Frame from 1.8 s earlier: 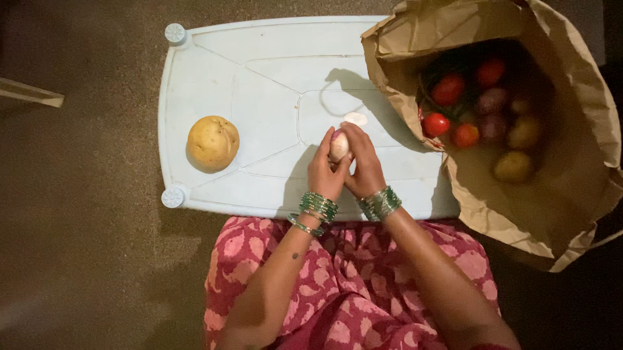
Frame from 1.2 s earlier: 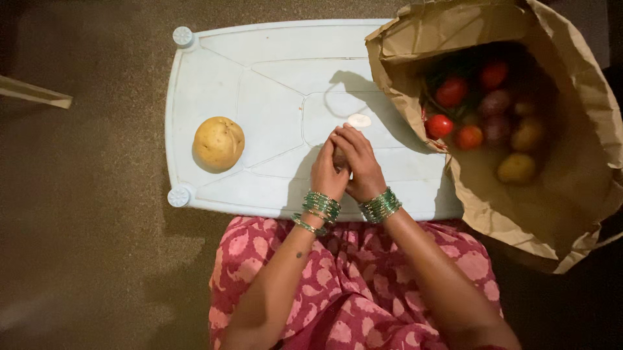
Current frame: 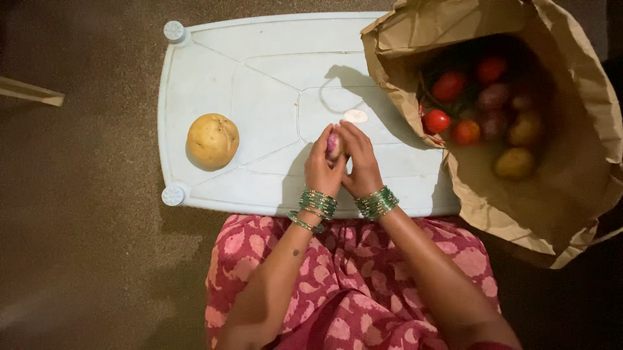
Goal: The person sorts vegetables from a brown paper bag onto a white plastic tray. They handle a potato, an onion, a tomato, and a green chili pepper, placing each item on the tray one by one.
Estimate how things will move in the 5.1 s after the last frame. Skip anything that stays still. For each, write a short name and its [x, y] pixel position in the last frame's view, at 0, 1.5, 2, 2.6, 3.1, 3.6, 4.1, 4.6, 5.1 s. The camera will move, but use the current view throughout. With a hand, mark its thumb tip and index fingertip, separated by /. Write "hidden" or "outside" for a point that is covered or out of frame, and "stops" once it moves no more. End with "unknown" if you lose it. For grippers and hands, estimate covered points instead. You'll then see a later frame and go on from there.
red onion: [336, 146] [330, 142] [334, 145] [344, 150] [354, 150] [339, 155] [336, 151] [339, 146] [332, 148]
left hand: [344, 152]/[329, 123] [339, 148]/[321, 124] [331, 140]/[326, 126] [329, 140]/[340, 130] [355, 152]/[348, 136] [322, 143]/[328, 143] [309, 136]/[324, 152] [339, 143]/[326, 134] [305, 137]/[321, 142]
right hand: [335, 163]/[339, 125] [332, 164]/[341, 121] [335, 163]/[341, 119] [337, 150]/[341, 133] [371, 133]/[357, 139] [357, 138]/[345, 137] [346, 145]/[336, 134] [363, 134]/[346, 136] [341, 143]/[337, 133]

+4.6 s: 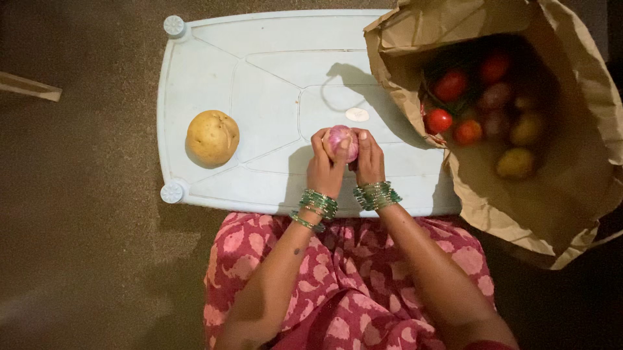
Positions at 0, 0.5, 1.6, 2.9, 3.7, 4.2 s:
red onion: [341, 144] [335, 145] [344, 136] [292, 105] stops
left hand: [342, 140]/[328, 131] [307, 134]/[324, 140] [323, 133]/[326, 117] [266, 125]/[275, 109] [268, 123]/[268, 103] [345, 140]/[350, 123]
right hand: [366, 132]/[348, 134] [344, 140]/[340, 130] [337, 140]/[353, 121] [289, 118]/[292, 85] [307, 125]/[317, 89] [441, 135]/[451, 117]

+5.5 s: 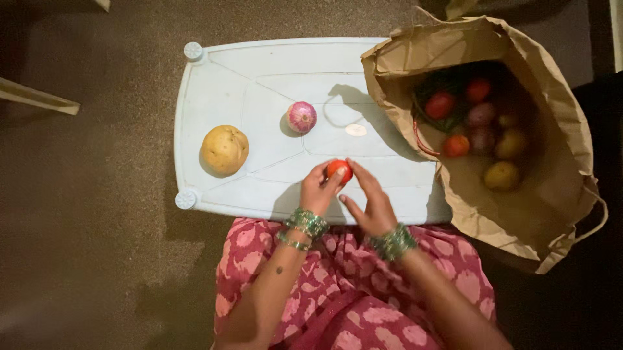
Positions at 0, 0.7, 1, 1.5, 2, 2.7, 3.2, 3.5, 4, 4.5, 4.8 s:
small red tomato: [339, 172] [336, 157] [345, 167] [343, 161] [343, 162] [338, 165] [344, 164] [338, 167] [344, 162] stops
left hand: [339, 170]/[337, 161] [338, 158]/[335, 147] [352, 172]/[344, 156] [348, 168]/[341, 150] [350, 169]/[339, 148] [346, 168]/[337, 152] [354, 171]/[340, 152] [348, 169]/[336, 153] [352, 166]/[339, 152] stops
right hand: [342, 198]/[352, 161] [334, 181]/[346, 144] [337, 176]/[345, 143] [340, 173]/[349, 143] [340, 175]/[349, 144] [340, 180]/[339, 153] [337, 177]/[348, 146] [340, 182]/[341, 152] [339, 173]/[348, 145] stops

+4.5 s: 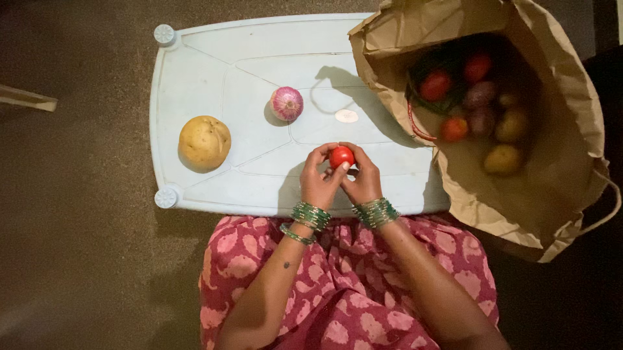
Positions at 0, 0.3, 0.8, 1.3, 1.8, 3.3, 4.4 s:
small red tomato: [341, 157] [338, 156] [327, 151] [329, 156] [339, 167] stops
left hand: [347, 165]/[335, 147] [347, 164]/[331, 147] [329, 154]/[322, 139] [313, 151]/[329, 148] [323, 155]/[341, 167] [343, 160]/[330, 159] [338, 158]/[334, 146]
right hand: [333, 169]/[342, 143] [332, 172]/[340, 141] [332, 175]/[339, 137] [342, 159]/[335, 138] [351, 152]/[333, 155] [350, 153]/[339, 157] [352, 154]/[338, 142]

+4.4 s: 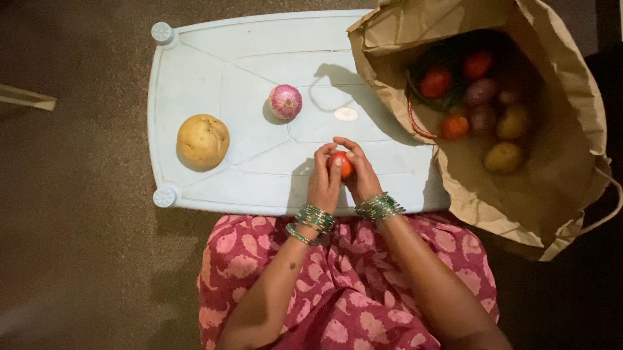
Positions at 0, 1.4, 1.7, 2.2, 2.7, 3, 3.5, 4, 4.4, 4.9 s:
small red tomato: [340, 165] [333, 170] [345, 168] [342, 168] [324, 154] [337, 157] [331, 159] [333, 158] [348, 161] [350, 163]
left hand: [337, 158]/[332, 146] [317, 158]/[334, 168] [346, 160]/[348, 159] [326, 156]/[340, 160] [330, 157]/[322, 141] [345, 166]/[334, 149] [338, 165]/[325, 147] [326, 152]/[333, 150] [349, 165]/[346, 156] [353, 168]/[341, 158]
right hand: [351, 153]/[336, 141] [340, 158]/[329, 157] [355, 147]/[338, 158] [351, 152]/[337, 155] [333, 169]/[329, 142] [327, 167]/[340, 138] [332, 172]/[329, 143] [332, 164]/[332, 143] [362, 143]/[344, 151] [363, 142]/[346, 151]

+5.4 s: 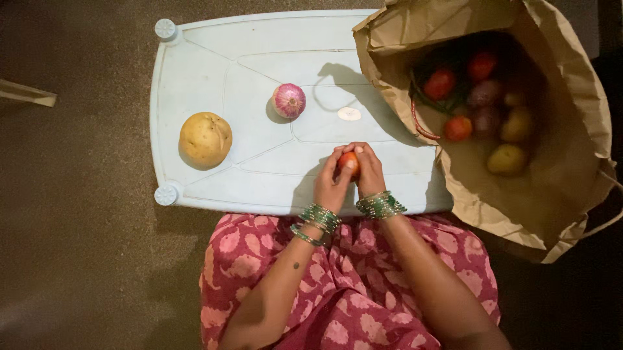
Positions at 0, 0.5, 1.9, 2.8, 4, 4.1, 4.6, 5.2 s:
small red tomato: [349, 164] [335, 164] [325, 157] [339, 154] [341, 153] [338, 153] [344, 161] [332, 149]
left hand: [350, 164]/[340, 149] [326, 153]/[336, 150] [313, 150]/[325, 149] [345, 162]/[333, 138] [340, 155]/[344, 154] [330, 151]/[343, 155] [348, 158]/[348, 157] [331, 157]/[321, 143]
right hand: [359, 147]/[348, 151] [339, 159]/[331, 147] [328, 170]/[328, 144] [332, 167]/[340, 138] [349, 149]/[336, 145] [340, 154]/[334, 138] [356, 147]/[342, 150] [341, 155]/[346, 144]

